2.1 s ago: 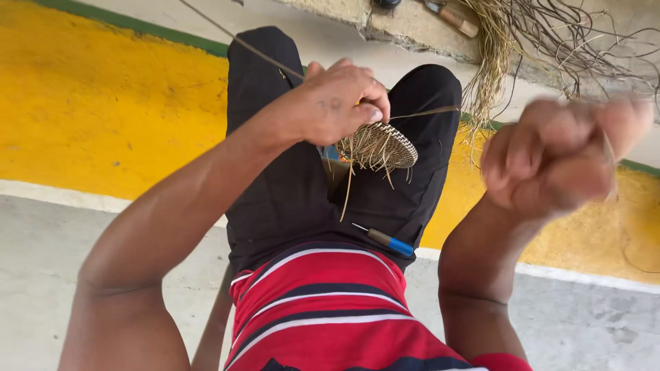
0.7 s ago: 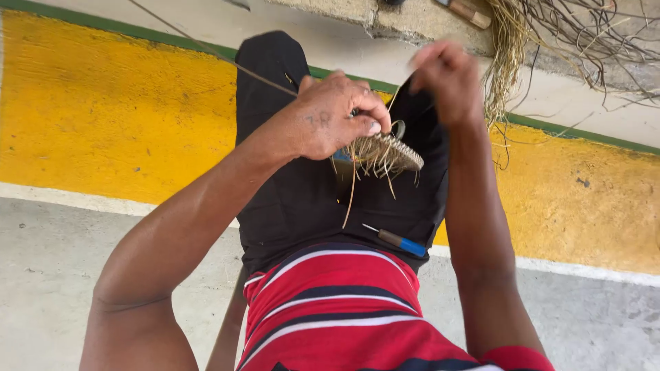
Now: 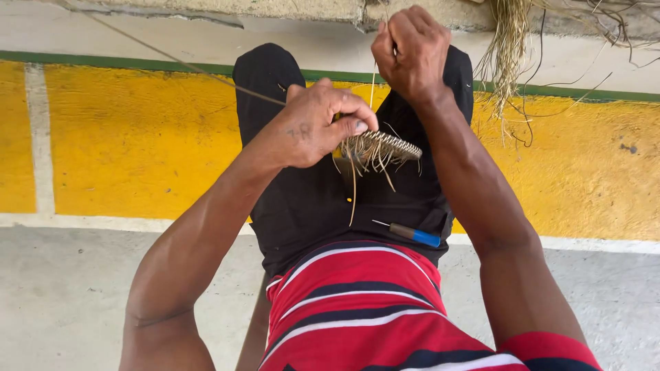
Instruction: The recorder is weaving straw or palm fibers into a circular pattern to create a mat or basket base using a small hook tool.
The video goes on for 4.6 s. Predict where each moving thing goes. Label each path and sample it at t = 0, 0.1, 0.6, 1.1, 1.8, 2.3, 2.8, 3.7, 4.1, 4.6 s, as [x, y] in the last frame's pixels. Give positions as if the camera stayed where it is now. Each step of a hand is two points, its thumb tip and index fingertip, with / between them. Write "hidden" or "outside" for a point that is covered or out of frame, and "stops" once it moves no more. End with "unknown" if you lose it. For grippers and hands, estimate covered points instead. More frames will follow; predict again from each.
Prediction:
round woven straw base: [361, 144] [363, 147] [354, 158] [353, 160] [348, 160] [352, 162] [353, 163] [367, 155] [359, 155] [366, 148]
thin straw weaving strand: [372, 89] [377, 92] [393, 61] [397, 84] [398, 106] [403, 120] [407, 116] [369, 202] [370, 116] [361, 124]
left hand: [364, 126]/[369, 130] [363, 124]/[375, 127] [353, 146]/[364, 146] [351, 148]/[362, 147] [355, 146]/[364, 148] [357, 150]/[369, 153] [360, 152]/[371, 153] [358, 166]/[367, 168] [359, 146]/[367, 145] [360, 138]/[365, 134]
right hand: [385, 27]/[400, 53] [391, 18]/[405, 40] [386, 142]/[400, 126] [379, 147]/[386, 136] [365, 160]/[368, 152] [368, 162]/[372, 155] [374, 166]/[376, 157] [368, 170]/[359, 167] [388, 110]/[382, 114] [350, 87]/[371, 103]

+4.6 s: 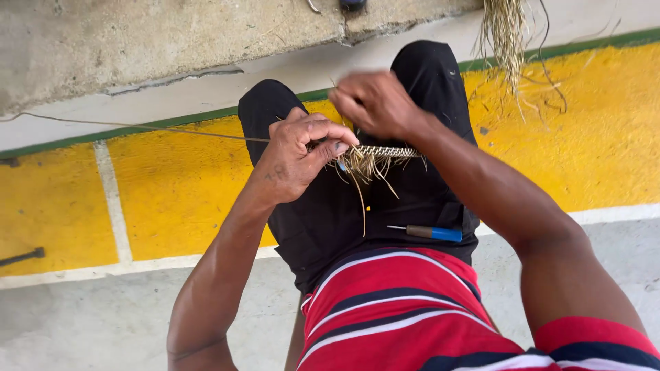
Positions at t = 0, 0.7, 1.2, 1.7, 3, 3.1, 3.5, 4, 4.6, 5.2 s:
round woven straw base: [357, 155] [349, 126] [348, 139] [358, 166] [352, 187] [350, 187] [347, 186] [340, 176] [345, 173] [346, 176]
thin straw weaving strand: [355, 129] [342, 42] [342, 53] [353, 102] [389, 122] [391, 128] [393, 145] [396, 149] [421, 208] [368, 131]
left hand: [348, 147]/[353, 142] [343, 66]/[343, 65] [336, 92]/[332, 98] [346, 150]/[337, 149] [339, 181]/[367, 171] [338, 180]/[366, 170] [340, 180]/[365, 168] [336, 181]/[362, 172] [339, 191]/[371, 179] [339, 170]/[370, 159]
right hand: [334, 97]/[359, 106] [394, 88]/[380, 86] [412, 121]/[399, 108] [429, 140]/[406, 141] [384, 173]/[391, 164] [374, 188]/[378, 178] [364, 188]/[371, 179] [370, 193]/[367, 184] [380, 184]/[365, 183] [351, 85]/[373, 98]

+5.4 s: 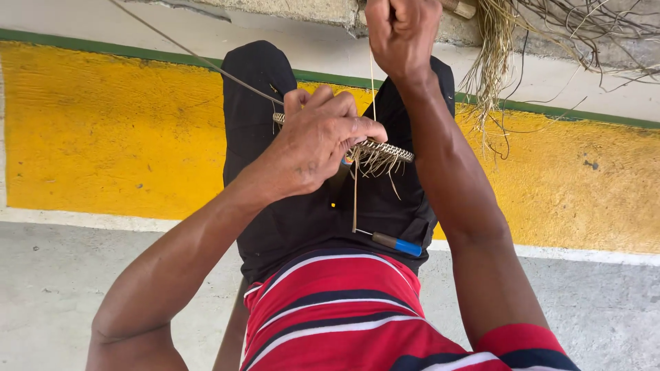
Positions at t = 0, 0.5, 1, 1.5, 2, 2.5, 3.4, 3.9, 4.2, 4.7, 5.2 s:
thin straw weaving strand: [372, 82] [400, 95] [412, 114] [414, 107] [410, 131] [412, 184] [382, 91] [396, 93] [402, 97] [401, 102] [400, 118]
left hand: [351, 139]/[382, 142] [356, 130]/[371, 113] [345, 148]/[378, 144] [351, 146]/[376, 142] [351, 146]/[374, 141] [354, 155]/[378, 147] [357, 138]/[375, 143] [354, 138]/[369, 136] [357, 139]/[369, 135] [357, 137]/[369, 136] [355, 143]/[368, 142]
right hand: outside/[393, 28] outside/[465, 12] [390, 166]/[396, 157] [384, 156]/[392, 148] [372, 158]/[376, 148] [370, 147]/[366, 141] [398, 22]/[396, 51] [385, 148]/[398, 114] [392, 139]/[401, 130] [382, 140]/[391, 131] [371, 153]/[380, 145]

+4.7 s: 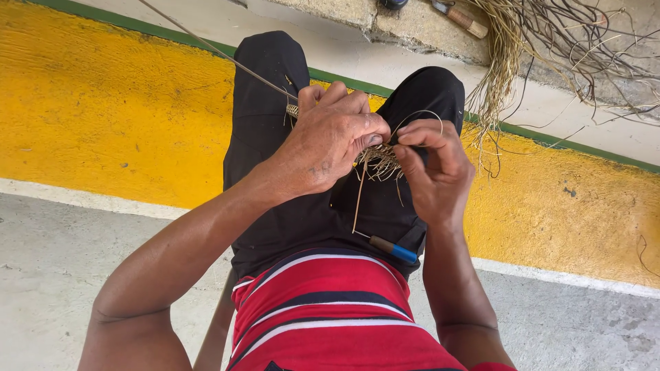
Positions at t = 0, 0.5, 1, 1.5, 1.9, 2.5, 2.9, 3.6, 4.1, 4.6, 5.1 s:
round woven straw base: [369, 155] [369, 158] [373, 159] [376, 154] [380, 155] [364, 159] [362, 159] [360, 156] [358, 157] [360, 159] [360, 164]
thin straw weaving strand: [425, 111] [421, 127] [409, 178] [389, 123] [396, 75] [412, 116] [412, 114] [405, 132] [406, 133] [416, 133] [396, 159]
left hand: [374, 140]/[386, 141] [372, 146]/[385, 146] [364, 153]/[392, 153] [380, 140]/[392, 146] [380, 143]/[390, 147] [360, 143]/[379, 144] [361, 140]/[379, 139] [351, 141]/[375, 138] [359, 149]/[373, 144] [361, 148]/[376, 145] [358, 159]/[370, 152]
right hand: [400, 146]/[411, 139] [386, 158]/[397, 151] [383, 152]/[373, 145] [395, 119]/[380, 119] [394, 58]/[410, 88] [396, 158]/[402, 145] [395, 150]/[404, 138] [375, 153]/[379, 146] [375, 159]/[381, 151] [377, 162]/[384, 156] [373, 169]/[378, 161]

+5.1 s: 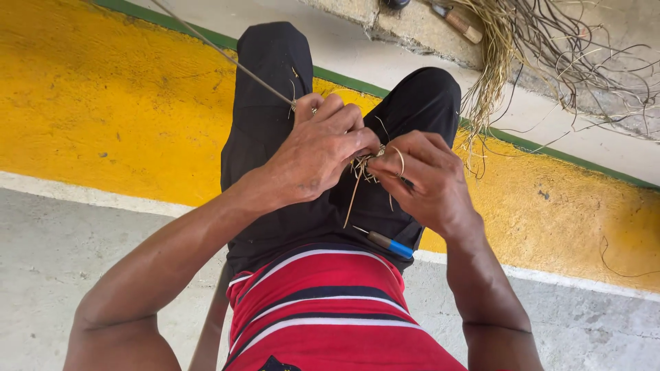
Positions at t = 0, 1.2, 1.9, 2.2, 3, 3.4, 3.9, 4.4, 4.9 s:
round woven straw base: [363, 160] [364, 143] [364, 139] [357, 126] [379, 158] [389, 145] [384, 154] [371, 171] [364, 176]
thin straw weaving strand: [400, 157] [392, 168] [387, 195] [372, 198] [375, 129] [413, 71] [424, 101] [386, 173] [364, 191]
left hand: [361, 155]/[375, 149] [371, 163]/[367, 145] [371, 172]/[365, 151] [366, 174]/[360, 153] [374, 166]/[369, 163] [401, 107]/[393, 111] [390, 124]/[386, 126] [351, 203]/[351, 192] [324, 185]/[323, 176]
right hand: [376, 166]/[383, 158] [387, 165]/[377, 157] [375, 168]/[376, 164] [387, 180]/[377, 170] [386, 75]/[405, 93] [458, 89]/[434, 113] [433, 159]/[426, 150] [392, 221]/[387, 203] [382, 233]/[377, 220]

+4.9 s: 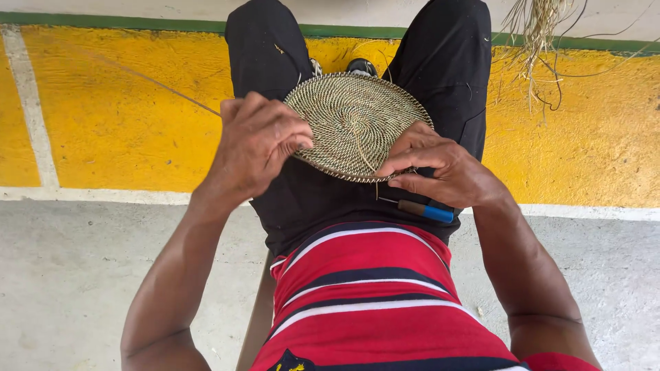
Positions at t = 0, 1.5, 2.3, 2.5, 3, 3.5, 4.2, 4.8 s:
round woven straw base: [357, 126] [350, 125] [345, 123] [353, 118] [363, 104] [370, 75] [378, 118] [379, 119]
thin straw weaving strand: [359, 142] hidden hidden hidden [373, 66] outside [387, 79] [419, 42]
left hand: [312, 146]/[310, 136] [302, 145]/[303, 142] [316, 143]/[316, 139] [317, 147]/[318, 138] [312, 99]/[303, 95] [376, 6]/[363, 21] [393, 108]/[367, 108] [386, 106]/[379, 103]
right hand: [394, 184]/[383, 172] [394, 181]/[377, 162] [368, 183]/[348, 163] [364, 179]/[344, 155] [428, 142]/[429, 97] [429, 64]/[430, 49] [397, 61]/[389, 77] [411, 63]/[411, 81]

